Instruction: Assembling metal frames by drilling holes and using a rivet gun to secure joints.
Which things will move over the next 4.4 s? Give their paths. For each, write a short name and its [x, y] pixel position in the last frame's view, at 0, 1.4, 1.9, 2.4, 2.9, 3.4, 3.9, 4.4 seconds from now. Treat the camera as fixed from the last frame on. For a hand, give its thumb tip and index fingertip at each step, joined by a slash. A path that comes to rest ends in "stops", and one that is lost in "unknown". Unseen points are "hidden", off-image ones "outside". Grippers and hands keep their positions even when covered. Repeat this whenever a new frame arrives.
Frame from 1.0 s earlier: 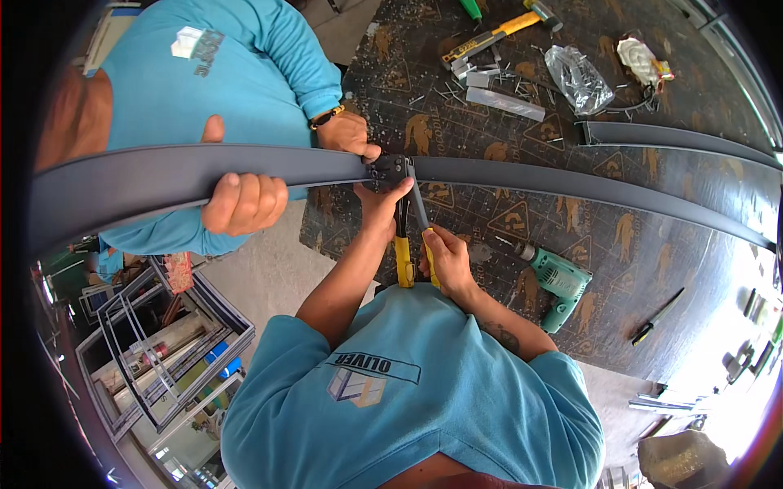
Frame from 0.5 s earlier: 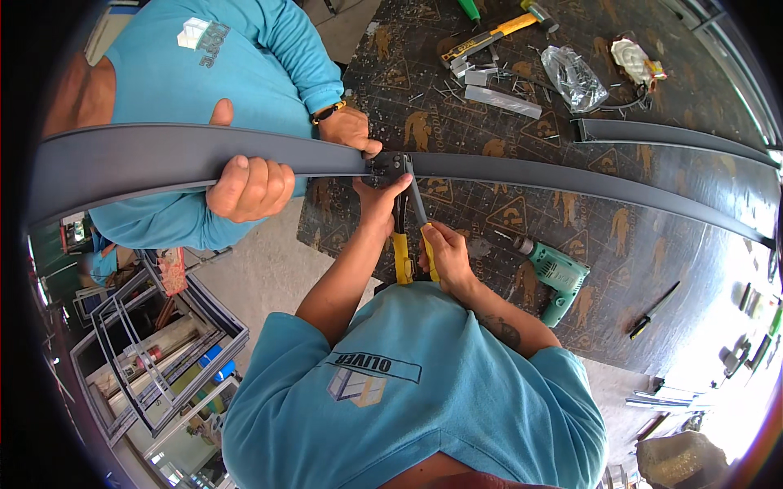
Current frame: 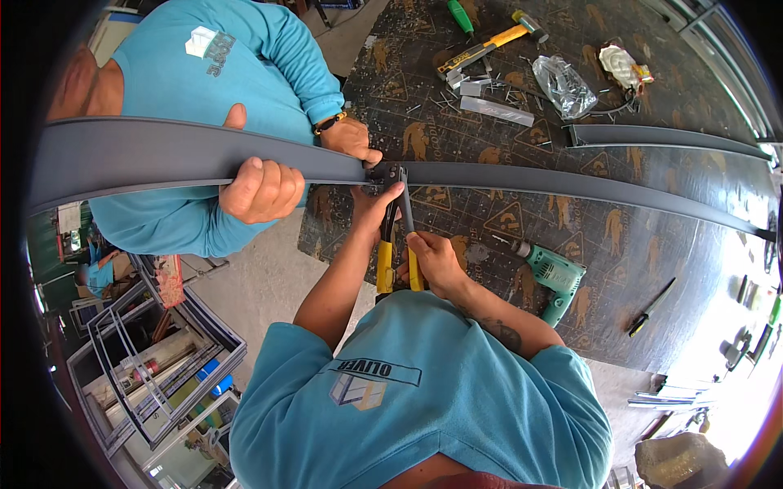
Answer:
left hand: [401, 186]/[365, 171] [397, 184]/[380, 167] [399, 188]/[390, 180] [401, 183]/[393, 181] [397, 189]/[387, 181] [397, 182]/[386, 176] [396, 190]/[386, 181] [398, 178]/[383, 169]
right hand: [410, 235]/[404, 248] [368, 253]/[359, 259] [386, 258]/[386, 261] [361, 252]/[359, 248] [376, 253]/[366, 256] [366, 256]/[365, 254] [409, 250]/[412, 232] [392, 238]/[391, 229]

